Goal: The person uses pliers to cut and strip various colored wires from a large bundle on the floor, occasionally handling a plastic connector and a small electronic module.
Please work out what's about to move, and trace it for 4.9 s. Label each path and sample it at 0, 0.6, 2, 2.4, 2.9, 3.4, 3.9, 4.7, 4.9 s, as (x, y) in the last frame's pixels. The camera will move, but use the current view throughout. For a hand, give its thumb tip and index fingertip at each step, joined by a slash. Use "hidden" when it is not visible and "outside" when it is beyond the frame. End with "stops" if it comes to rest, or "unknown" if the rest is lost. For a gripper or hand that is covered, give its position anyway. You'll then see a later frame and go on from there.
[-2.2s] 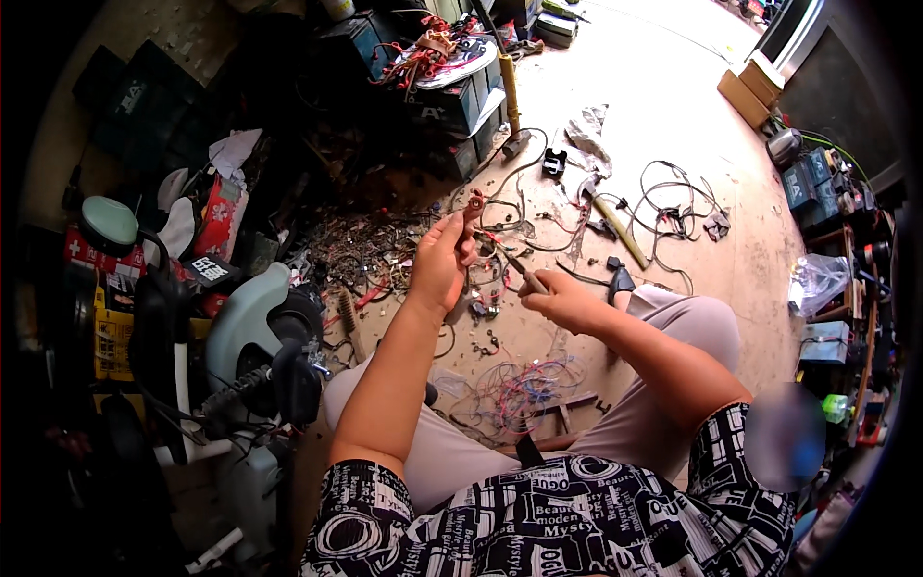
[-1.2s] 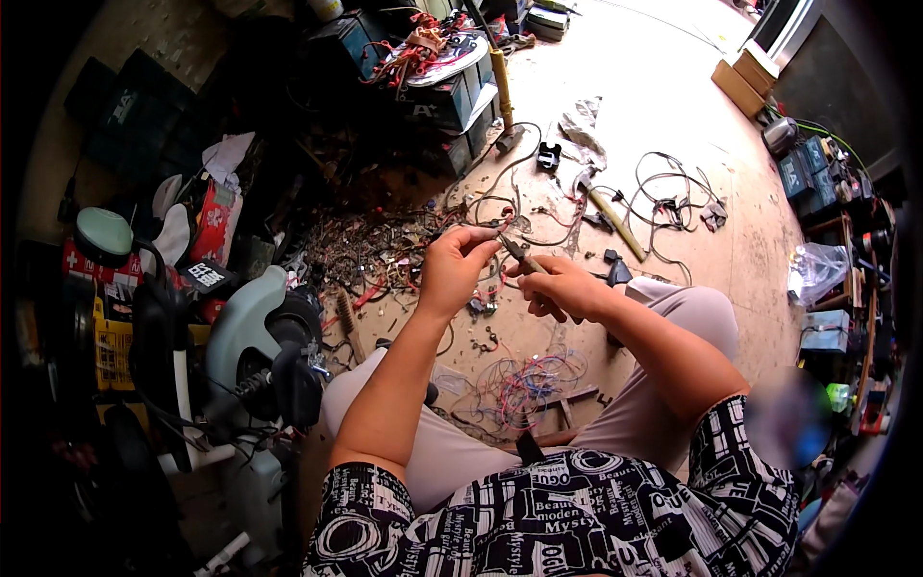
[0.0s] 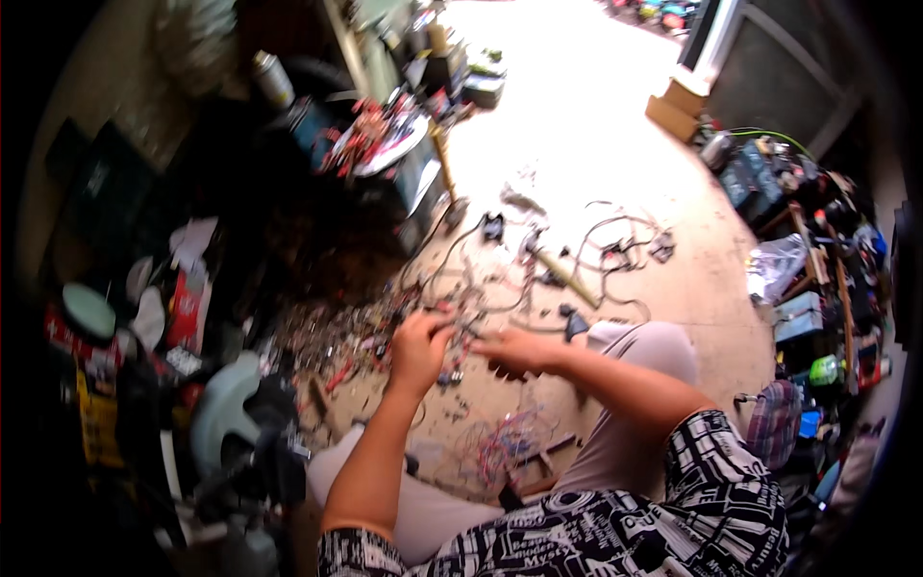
cutting pliers: (480, 339) (476, 333) (489, 315) (490, 309) (484, 309) (489, 313) (490, 313) (477, 312) (480, 310)
dark cable with gray connector: (444, 320) (448, 327) (478, 348) (456, 339) (452, 341) (449, 340) (448, 344) (464, 332) (466, 329)
left hand: (448, 329)/(445, 322) (463, 330)/(455, 326) (509, 346)/(500, 326) (466, 307)/(467, 297) (464, 310)/(462, 295) (461, 308)/(463, 296) (464, 308)/(465, 299) (430, 292)/(439, 289) (445, 308)/(457, 304)
right hand: (471, 346)/(481, 357) (470, 350)/(488, 364) (488, 335)/(483, 331) (487, 322)/(494, 328) (482, 331)/(493, 340) (487, 327)/(502, 334) (486, 325)/(503, 335) (464, 345)/(472, 342) (466, 337)/(469, 335)

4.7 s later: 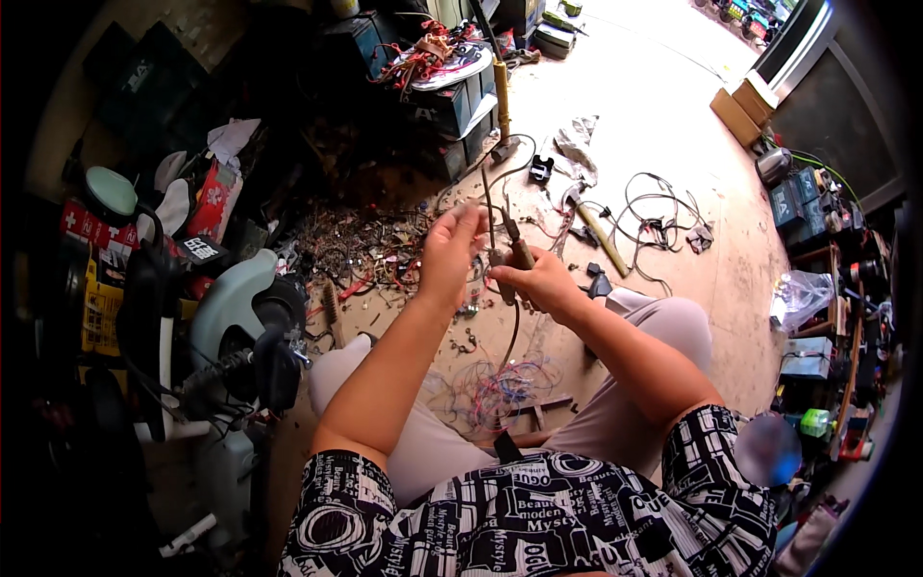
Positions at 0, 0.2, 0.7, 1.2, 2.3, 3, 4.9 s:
cutting pliers: (516, 242) (519, 242) (506, 268) (501, 274) (499, 287) (484, 259) (533, 222)
dark cable with gray connector: (498, 260) (501, 258) (464, 263) (471, 266) (465, 254) (451, 255) (492, 285)
left hand: (473, 211)/(482, 211) (484, 231)/(496, 231) (457, 233)/(470, 238) (473, 237)/(482, 248) (473, 250)/(467, 262) (434, 222)/(447, 227) (499, 298)/(488, 283)
right hand: (496, 273)/(503, 273) (499, 265)/(502, 265) (506, 284)/(520, 281) (507, 289)/(518, 283) (510, 294)/(516, 294) (467, 275)/(481, 283) (514, 242)/(523, 256)

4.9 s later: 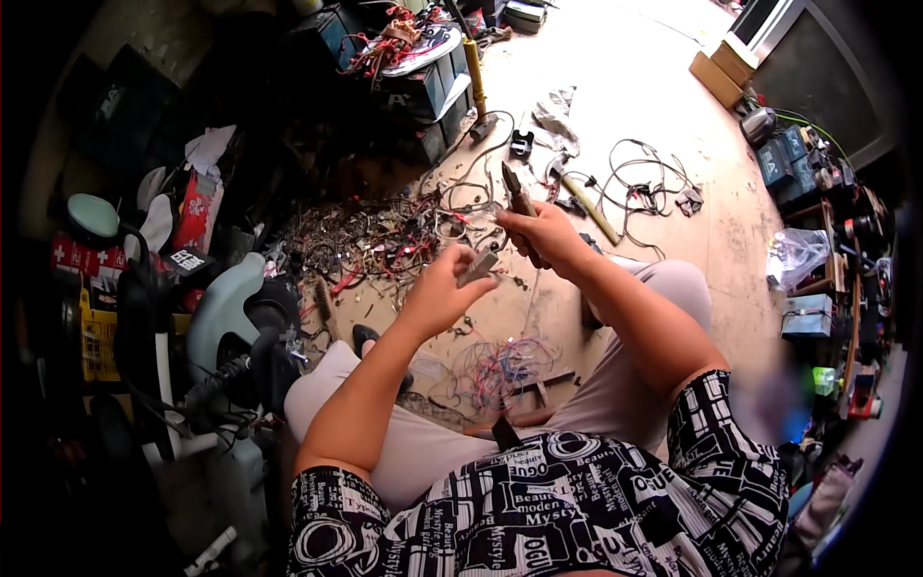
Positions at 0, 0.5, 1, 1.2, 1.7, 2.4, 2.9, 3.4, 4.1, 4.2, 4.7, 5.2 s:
cutting pliers: (518, 195) (508, 199) (495, 245) (495, 245) (495, 251) (490, 283) (491, 282) (488, 292) (524, 342) (531, 335) (550, 341) (606, 251)
dark cable with gray connector: (482, 263) (460, 238) (450, 230) (458, 233) (464, 241) (465, 262) (467, 258) (452, 266) (544, 285) (571, 255) hidden hidden
left hand: (490, 274)/(478, 261) (473, 239)/(470, 242) (452, 242)/(454, 217) (458, 248)/(459, 221) (464, 257)/(466, 231) (472, 256)/(473, 266) (471, 254)/(464, 262) (456, 261)/(465, 272) (540, 255)/(546, 259) (563, 220)/(571, 223) (508, 328)/(507, 335) (504, 319)/(501, 313)
right hand: (500, 217)/(511, 231) (488, 212)/(504, 220) (496, 257)/(510, 251) (498, 256)/(512, 247) (505, 262)/(517, 248) (502, 292)/(512, 289) (508, 287)/(511, 288) (515, 305)/(519, 303) (546, 351)/(559, 335) (553, 347)/(565, 331) (572, 343)/(583, 319) (616, 263)/(632, 258)

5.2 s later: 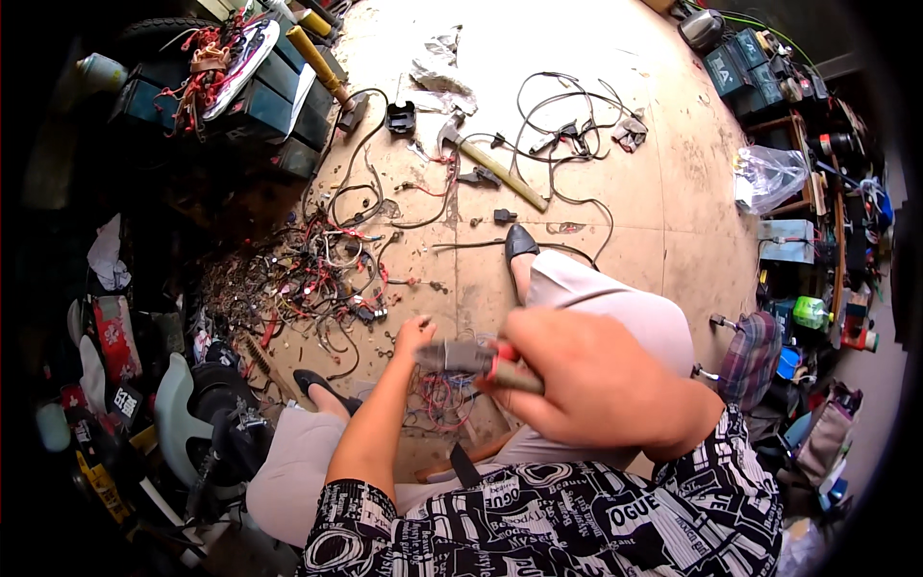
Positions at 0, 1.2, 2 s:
cutting pliers: (480, 361) (470, 350) (431, 410)
short red wire: (424, 189) (415, 175) (314, 301)
left hand: (434, 327)/(431, 319) (426, 206)/(421, 203) (306, 291)/(307, 285)
right hand: (498, 382)/(528, 357) (469, 370)/(483, 328) (454, 423)/(468, 389)

